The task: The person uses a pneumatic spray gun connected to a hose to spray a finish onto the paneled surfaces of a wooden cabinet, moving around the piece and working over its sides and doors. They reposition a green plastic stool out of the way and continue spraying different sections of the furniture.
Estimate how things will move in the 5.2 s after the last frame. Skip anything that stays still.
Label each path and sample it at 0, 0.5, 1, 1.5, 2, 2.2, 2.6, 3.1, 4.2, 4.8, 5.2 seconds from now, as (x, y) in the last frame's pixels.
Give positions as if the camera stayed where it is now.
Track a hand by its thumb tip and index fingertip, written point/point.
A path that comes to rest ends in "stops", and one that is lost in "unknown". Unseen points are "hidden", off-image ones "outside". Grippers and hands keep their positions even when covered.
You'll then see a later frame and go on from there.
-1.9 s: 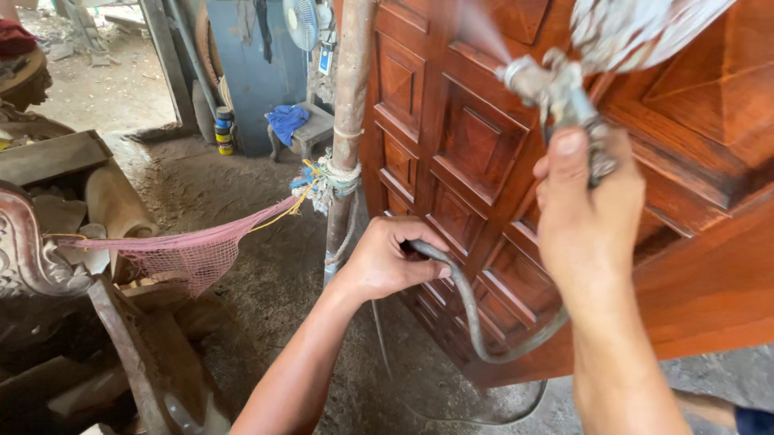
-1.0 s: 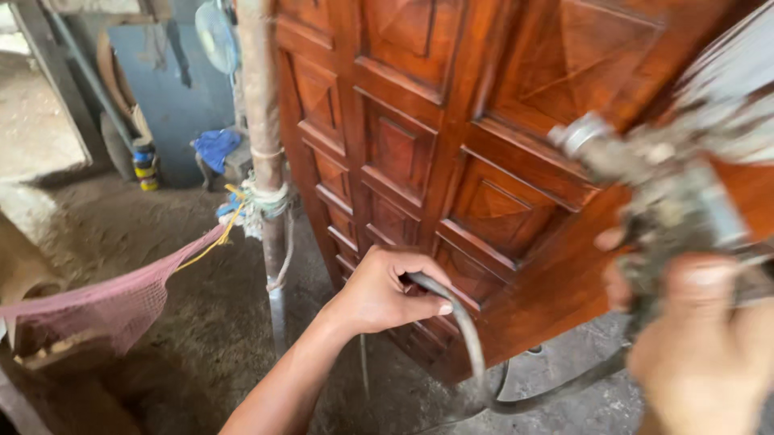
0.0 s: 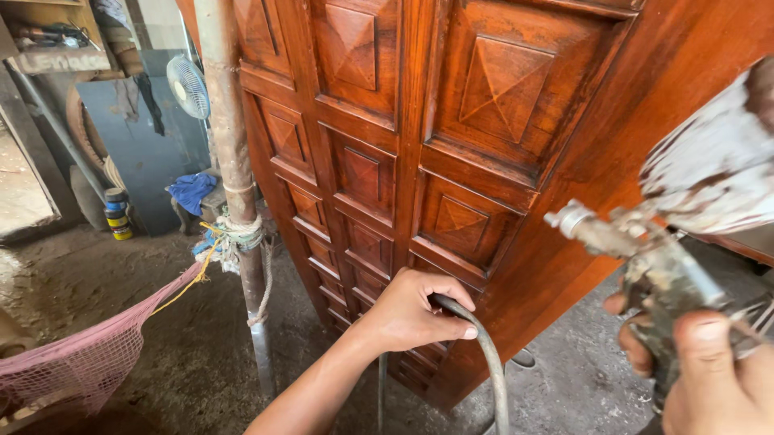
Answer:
metal spray gun with paint cup: (653, 251) (621, 390) outside outside outside outside outside outside outside outside outside
gray air hose: (491, 356) (480, 424) outside outside outside outside outside outside outside outside outside
left hand: (471, 333)/(469, 316) (463, 398)/(456, 383) (467, 431)/(454, 422) outside outside outside outside outside outside outside outside
right hand: (710, 321)/(659, 287) outside/(617, 429) outside outside outside outside outside outside outside outside outside

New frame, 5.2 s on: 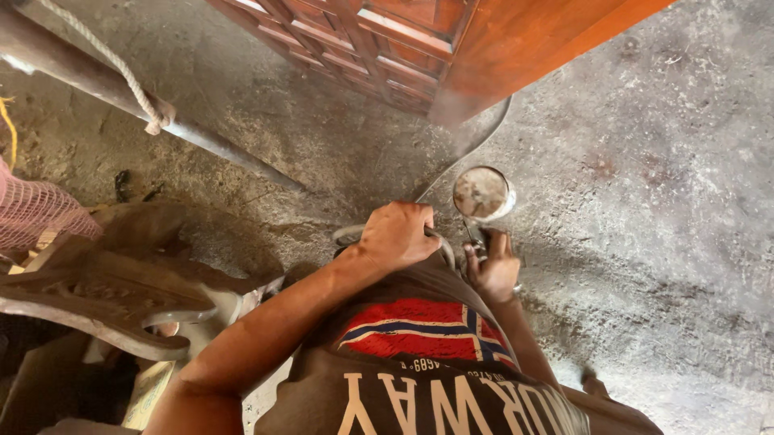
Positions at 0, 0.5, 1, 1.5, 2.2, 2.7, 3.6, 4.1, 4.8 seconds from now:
metal spray gun with paint cup: (480, 203) (468, 192) (414, 154) (440, 159) (387, 133) (456, 176) (636, 214) (692, 145) outside
gray air hose: (445, 249) (425, 234) (395, 225) (397, 222) (378, 227) (387, 233) (533, 231) (568, 184) (608, 114)
left hand: (436, 239)/(429, 225) (414, 228)/(408, 219) (381, 222)/(372, 213) (385, 222)/(377, 215) (365, 224)/(356, 213) (376, 239)/(380, 229) (518, 226)/(514, 219) (553, 180)/(544, 174) (582, 152)/(572, 154)
right hand: (470, 237)/(486, 228) (457, 229)/(472, 211) (413, 195)/(431, 175) (436, 202)/(444, 180) (393, 181)/(400, 160) (459, 221)/(461, 212) (632, 256)/(619, 244) (703, 188)/(678, 172) outside/(745, 12)

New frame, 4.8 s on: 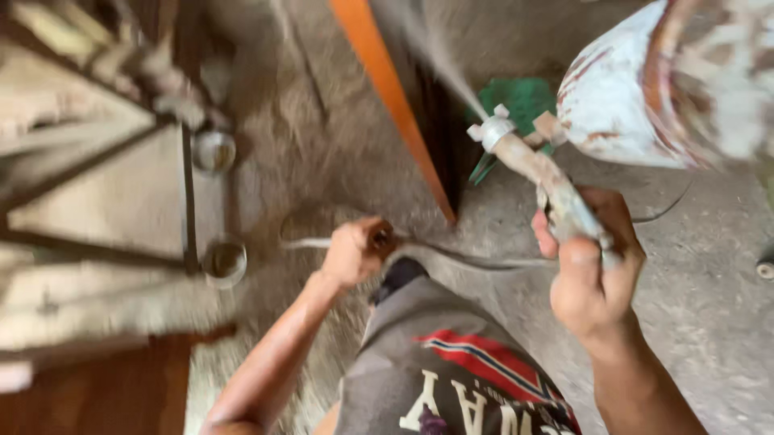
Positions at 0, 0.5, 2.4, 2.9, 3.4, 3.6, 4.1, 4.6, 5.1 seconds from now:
metal spray gun with paint cup: (550, 163) (563, 182) hidden (502, 48) (492, 230) (498, 253) (525, 224) (547, 230) (548, 196)
gray air hose: (453, 255) (473, 365) (134, 75) (401, 310) (416, 340) (421, 345) (477, 355) (508, 332) (481, 280)
left hand: (394, 245)/(386, 235) (422, 367)/(403, 353) (39, 195)/outside (339, 302)/(320, 286) (398, 339)/(384, 323) (400, 341)/(388, 329) (436, 348)/(422, 343) (482, 328)/(470, 323) (454, 272)/(453, 269)
right hand: (577, 231)/(556, 208) (563, 252)/(568, 233) unknown

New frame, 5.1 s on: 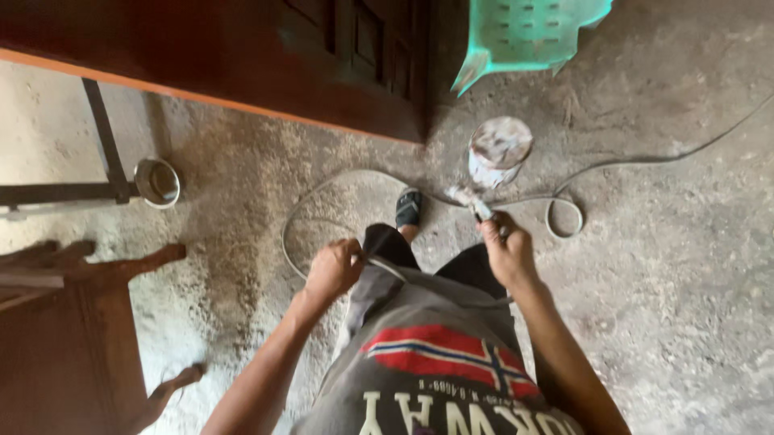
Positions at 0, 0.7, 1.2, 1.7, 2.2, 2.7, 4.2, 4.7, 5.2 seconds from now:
metal spray gun with paint cup: (486, 179) outside outside outside outside outside outside outside outside
gray air hose: (387, 268) (636, 339) outside outside outside outside outside outside outside
left hand: (357, 257)/(357, 253) (566, 293)/(543, 288) outside outside outside outside outside outside outside
right hand: (486, 223)/(484, 223) outside outside outside outside outside outside outside outside

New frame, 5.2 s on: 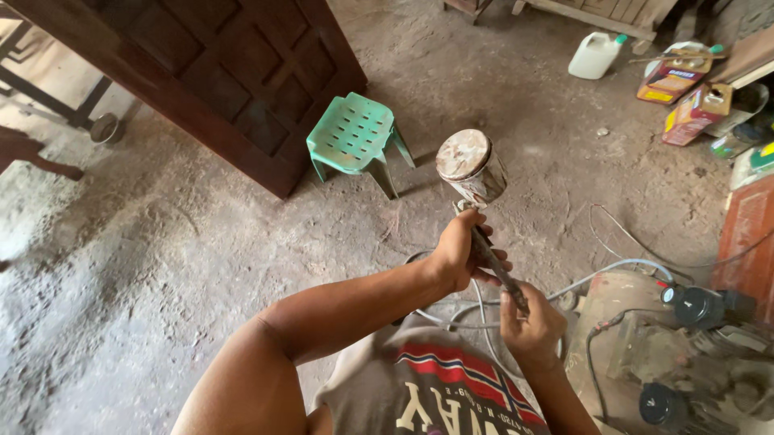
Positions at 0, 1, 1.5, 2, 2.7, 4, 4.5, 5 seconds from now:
metal spray gun with paint cup: (472, 199) (363, 197) (234, 258) (202, 255) (323, 176) (522, 141) (572, 153) (645, 159)
gray air hose: (490, 324) (432, 258) (400, 264) (403, 257) (456, 223) stops
green plastic stool: (353, 133) (353, 133) (353, 133) (353, 133) (353, 133) (356, 127) (382, 122) (509, 96)
left hand: (480, 216)/(491, 232) (379, 208)/(394, 220) (255, 263)/(279, 261) (219, 261)/(235, 256) (328, 190)/(335, 194) (414, 134)/(406, 133) (429, 127)/(419, 132) (551, 32)/(544, 38)
right hand: (507, 292)/(516, 281) (444, 273)/(449, 255) (397, 260)/(396, 246) (392, 234)/(399, 225) (339, 219)/(345, 187) (502, 143)/(508, 148) (558, 156)/(562, 161) (628, 162)/(634, 166)

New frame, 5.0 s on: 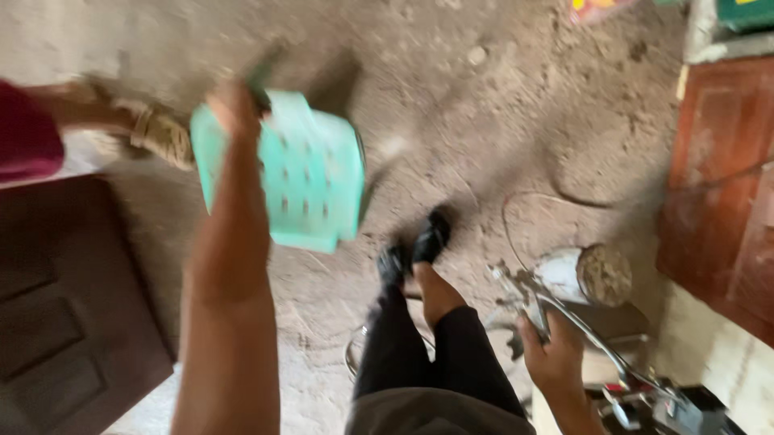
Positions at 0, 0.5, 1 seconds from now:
metal spray gun with paint cup: (544, 284) (546, 110) outside
green plastic stool: (290, 175) outside outside
left hand: (255, 53)/(254, 60) (366, 83)/(318, 53) (475, 124)/(466, 100)
right hand: (522, 318)/(532, 310) (520, 128)/(535, 117) outside

